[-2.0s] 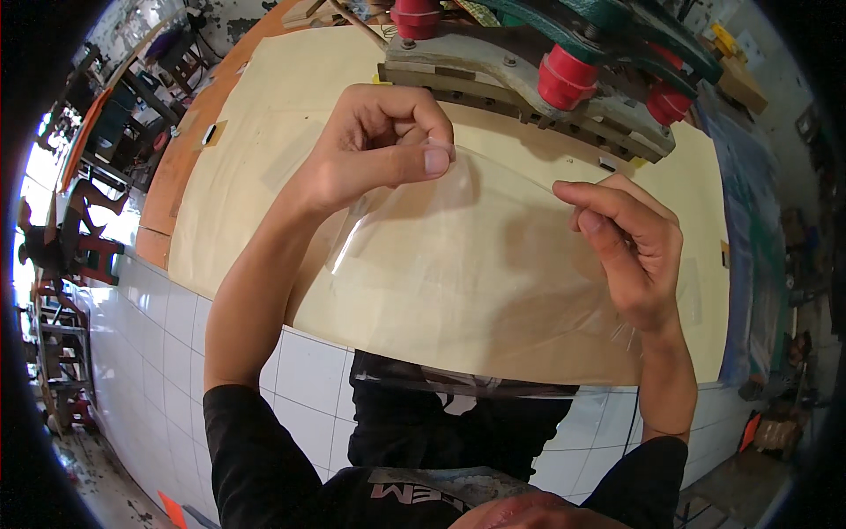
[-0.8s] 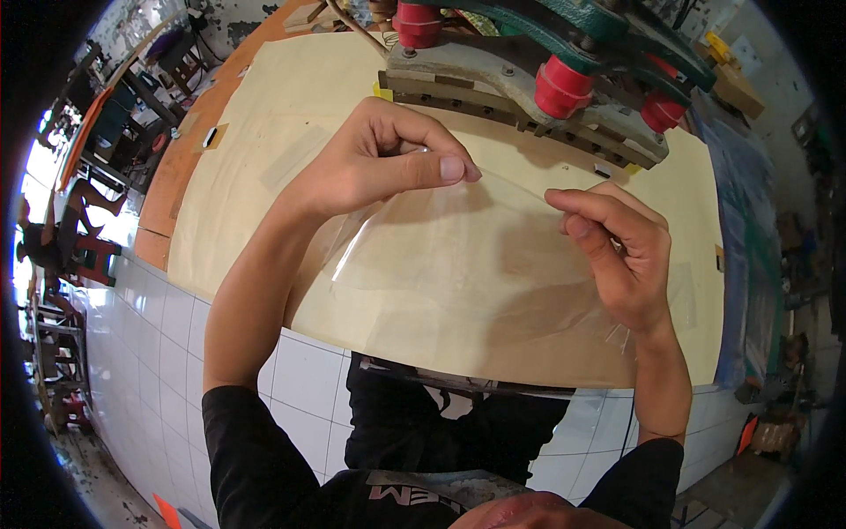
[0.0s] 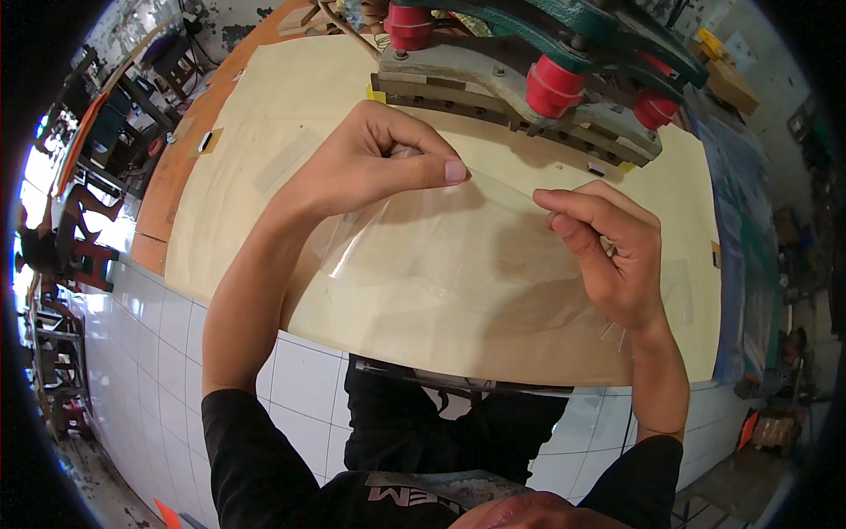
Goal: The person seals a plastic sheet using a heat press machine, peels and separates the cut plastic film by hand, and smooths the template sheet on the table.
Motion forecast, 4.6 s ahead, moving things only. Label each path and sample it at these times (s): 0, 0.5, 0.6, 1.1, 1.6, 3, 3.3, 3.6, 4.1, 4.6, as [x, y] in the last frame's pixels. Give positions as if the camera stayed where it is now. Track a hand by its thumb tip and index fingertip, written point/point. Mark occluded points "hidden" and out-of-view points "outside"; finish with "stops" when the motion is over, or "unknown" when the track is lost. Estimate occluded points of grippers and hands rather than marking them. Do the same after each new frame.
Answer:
left hand: [453, 176]/[448, 175] [443, 187]/[439, 183] [448, 205]/[444, 197] [447, 204]/[450, 194] [438, 187]/[456, 188] [446, 186]/[459, 152] [448, 185]/[457, 157] [446, 184]/[458, 155] [449, 194]/[461, 167] [453, 210]/[464, 187]

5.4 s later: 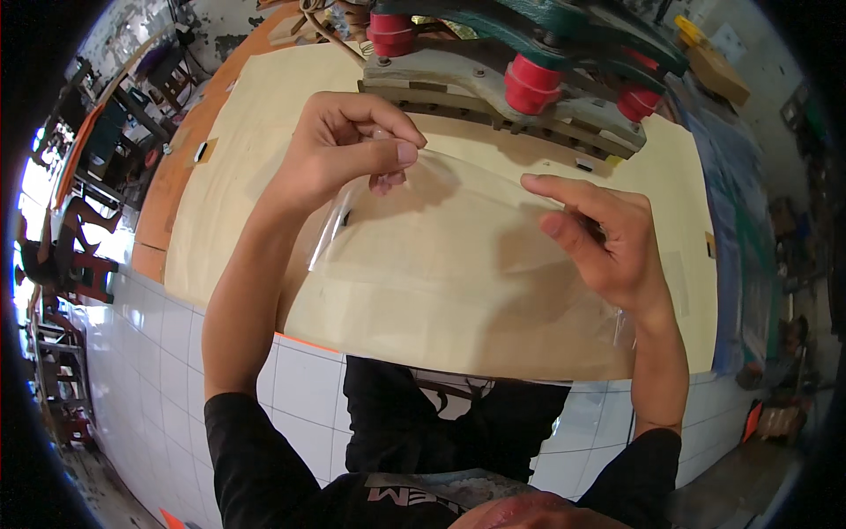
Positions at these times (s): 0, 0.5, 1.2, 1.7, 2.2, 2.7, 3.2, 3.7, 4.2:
clear plastic sheet: [456, 268] [470, 262] [476, 257] [462, 253] [453, 253] stops
left hand: [404, 150]/[412, 146] [389, 137]/[397, 130] [363, 122]/[370, 112] [322, 104]/[330, 97] [281, 90]/[292, 80] [278, 90]/[291, 81] [270, 88]/[282, 79] stops
right hand: [545, 223]/[532, 183] [556, 227]/[552, 183] [593, 215]/[583, 186] [592, 209]/[584, 185] [598, 219]/[581, 186] [626, 221]/[593, 180] [655, 233]/[601, 170] [645, 224]/[603, 170] [592, 200]/[581, 182]

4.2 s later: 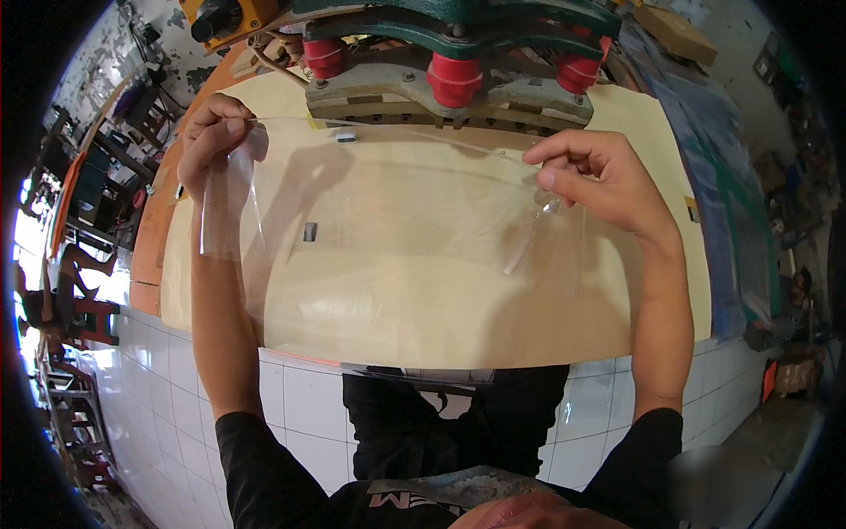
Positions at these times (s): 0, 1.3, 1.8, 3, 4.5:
left hand: [226, 126]/[236, 117] [236, 119]/[251, 105] [272, 131]/[270, 148] [228, 108]/[217, 138] [222, 116]/[218, 146]
right hand: [543, 180]/[531, 164] [539, 158]/[538, 159] [562, 146]/[561, 151] [576, 145]/[569, 151] [539, 165]/[541, 163]

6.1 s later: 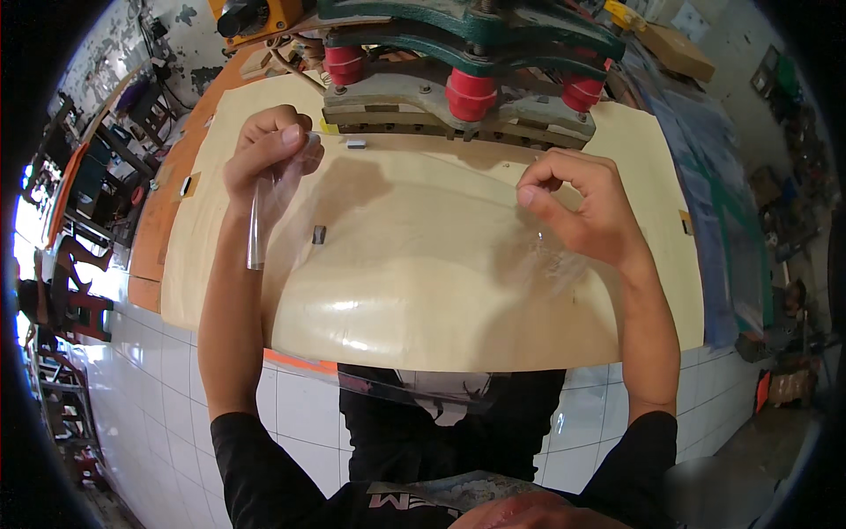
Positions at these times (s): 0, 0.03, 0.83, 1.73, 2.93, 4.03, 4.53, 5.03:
clear plastic sheet: [412, 268] [412, 268] [416, 276] [420, 279] [431, 274] [443, 263] [437, 262] [435, 259]
left hand: [284, 134]/[276, 153] [286, 135]/[277, 154] [302, 150]/[298, 159] [316, 152]/[305, 166] [352, 159]/[358, 170] [368, 167]/[369, 181] [340, 127]/[352, 177] [330, 142]/[351, 174]
right hand: [528, 195]/[531, 192] [527, 196]/[529, 192] [511, 203]/[519, 200] [507, 214]/[511, 207] [514, 197]/[502, 183] [522, 195]/[512, 179] stops

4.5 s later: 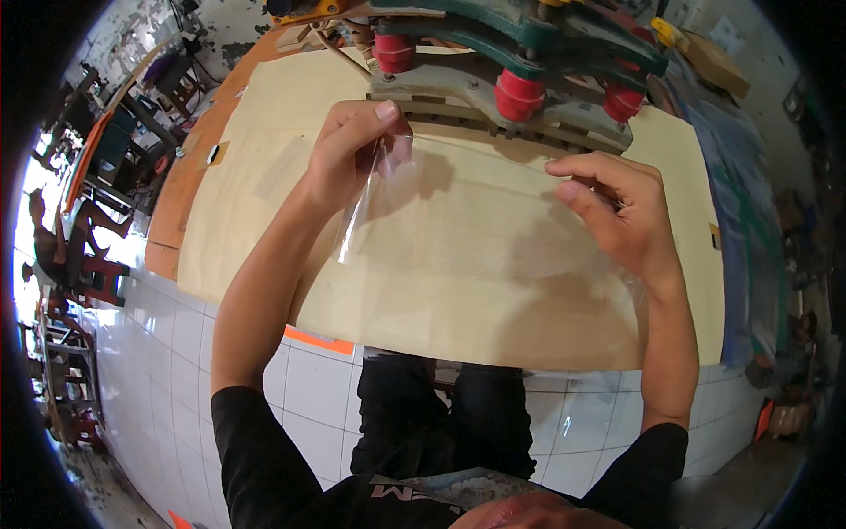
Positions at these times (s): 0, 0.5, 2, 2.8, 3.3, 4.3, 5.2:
left hand: [387, 100]/[393, 154] [374, 115]/[393, 151] [403, 156]/[422, 175] [407, 162]/[419, 175] [412, 166]/[413, 179] stops
right hand: [568, 189]/[558, 172] [569, 189]/[561, 172] [568, 191]/[561, 175] [568, 193]/[561, 176] [567, 193]/[561, 177] [551, 207]/[540, 177] unknown

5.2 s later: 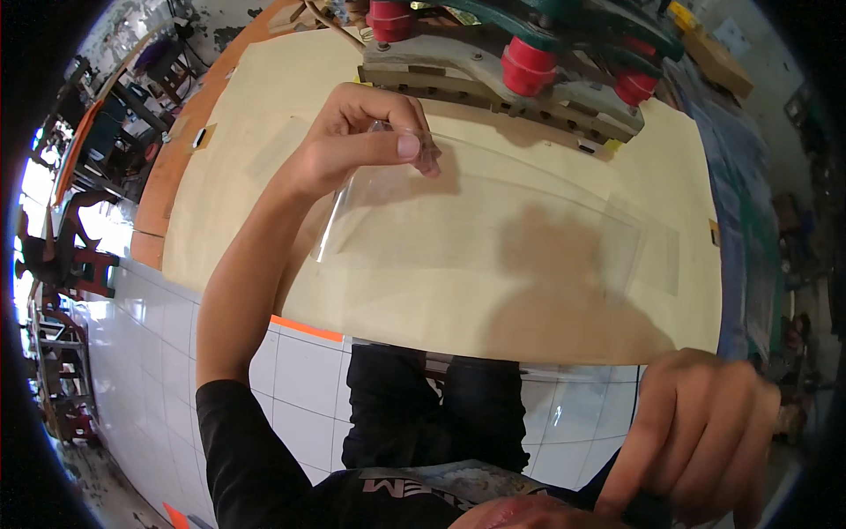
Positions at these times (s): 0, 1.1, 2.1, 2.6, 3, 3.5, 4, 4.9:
left hand: [410, 149]/[408, 160] [411, 158]/[408, 170] [373, 132]/[373, 156] [377, 134]/[367, 155] [385, 130]/[369, 152] [385, 130]/[383, 149] [436, 165]/[433, 163] [441, 175]/[437, 176]

